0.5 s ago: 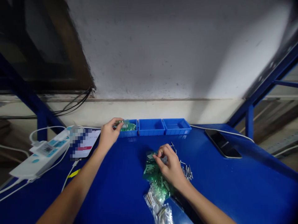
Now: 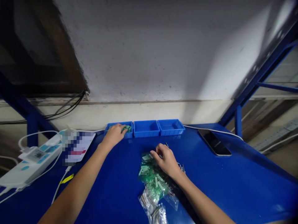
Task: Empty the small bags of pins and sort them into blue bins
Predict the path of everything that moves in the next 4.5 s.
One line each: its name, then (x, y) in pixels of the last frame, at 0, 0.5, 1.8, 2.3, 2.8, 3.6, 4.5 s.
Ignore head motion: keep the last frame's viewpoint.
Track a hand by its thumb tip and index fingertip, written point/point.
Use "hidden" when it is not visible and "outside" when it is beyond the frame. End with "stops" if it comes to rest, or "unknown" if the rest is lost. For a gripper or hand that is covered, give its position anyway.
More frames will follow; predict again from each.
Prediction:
small green bag of pins: (147, 166) (146, 164) (141, 163) (143, 160) stops
left hand: (127, 130)/(127, 126) (143, 158)/(145, 157) (137, 152)/(139, 153) (137, 152)/(138, 151) (140, 152)/(141, 156) (140, 154)/(141, 156) (142, 158)/(143, 159)
right hand: (152, 152)/(156, 155) (151, 153)/(150, 154) (151, 149)/(146, 154) (150, 153)/(149, 150) (149, 154)/(149, 154) (151, 153)/(152, 146) (150, 151)/(151, 144)

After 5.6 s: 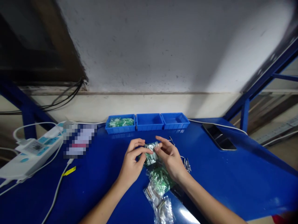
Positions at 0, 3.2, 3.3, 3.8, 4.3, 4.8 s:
small green bag of pins: (151, 154) (143, 143) (150, 144) (146, 137) (146, 101) hidden
left hand: (146, 152)/(151, 154) (137, 158)/(137, 158) (140, 162)/(144, 162) (136, 149)/(142, 153) (142, 149)/(143, 135) (155, 188)/(158, 159)

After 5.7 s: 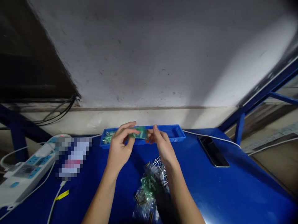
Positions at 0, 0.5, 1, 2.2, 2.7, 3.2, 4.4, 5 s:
small green bag of pins: (140, 133) (145, 137) hidden (121, 149) (118, 169) (118, 169) (118, 169) hidden
small green bag of pins: (149, 185) (149, 185) (149, 185) (149, 185) (150, 186) (145, 161) (130, 144) (124, 144)
left hand: (134, 134)/(138, 133) (139, 133)/(145, 130) (127, 138)/(133, 138) (119, 140)/(120, 137) (152, 186)/(145, 176) (144, 165)/(144, 163) (125, 148)/(129, 140) (123, 141)/(123, 143)
right hand: (150, 128)/(144, 135) (154, 132)/(155, 131) (147, 136)/(143, 141) outside (154, 186)/(148, 176) (144, 167)/(140, 154) (142, 141)/(136, 149) (133, 149)/(124, 147)

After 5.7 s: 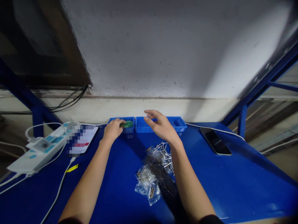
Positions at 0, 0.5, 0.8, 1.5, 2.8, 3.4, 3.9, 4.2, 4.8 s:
small clear bag of brass pins: hidden hidden hidden (152, 152) (145, 148) (142, 150) (140, 150) (150, 145) (144, 145)
left hand: (124, 126)/(126, 124) (128, 126)/(127, 126) (130, 126)/(127, 127) (128, 126)/(128, 126) (138, 141)/(137, 134) (141, 151)/(142, 148) (138, 149)/(139, 151) (139, 151)/(143, 150) (137, 150)/(141, 146)
right hand: (145, 118)/(144, 113) (145, 122)/(143, 116) (144, 127)/(142, 121) (153, 156)/(149, 144) (146, 150)/(148, 146) (147, 149)/(145, 150) (144, 145)/(143, 146) (149, 147)/(147, 139) (145, 150)/(141, 149)

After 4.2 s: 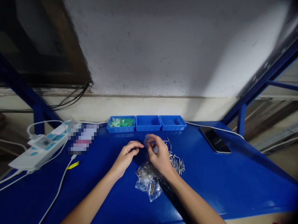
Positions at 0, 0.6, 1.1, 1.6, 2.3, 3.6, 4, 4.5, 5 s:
small clear bag of brass pins: (150, 142) (144, 142) (140, 151) (143, 140) (146, 124) stops
small clear bag of brass pins: hidden hidden hidden hidden (139, 153) (136, 138) (142, 144) (141, 154) (142, 144)
left hand: (139, 148)/(143, 148) (137, 148)/(141, 144) (137, 142)/(141, 145) (138, 147)/(140, 144) (137, 150)/(136, 152) (135, 143)/(135, 144) (136, 149)/(138, 145) (135, 149)/(139, 143) (138, 145)/(139, 147)
right hand: (149, 144)/(147, 137) (145, 147)/(141, 146) (149, 152)/(139, 150) (152, 139)/(148, 139) (158, 142)/(157, 143) (147, 147)/(147, 146) (148, 152)/(148, 154) (144, 148)/(144, 149) (148, 152)/(141, 148)

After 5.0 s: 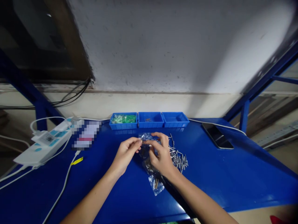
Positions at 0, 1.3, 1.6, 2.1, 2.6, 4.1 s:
small clear bag of brass pins: (146, 139) (146, 143) (149, 136) (144, 147) (144, 141) (149, 120)
left hand: (142, 141)/(143, 143) (142, 144)/(143, 142) (148, 149)/(149, 149) (141, 141)/(142, 140) (141, 142)/(142, 140) (137, 137)/(143, 143)
right hand: (152, 148)/(145, 143) (149, 142)/(146, 147) (149, 140)/(148, 142) (150, 148)/(144, 140) (151, 133)/(149, 135) (148, 143)/(145, 144)

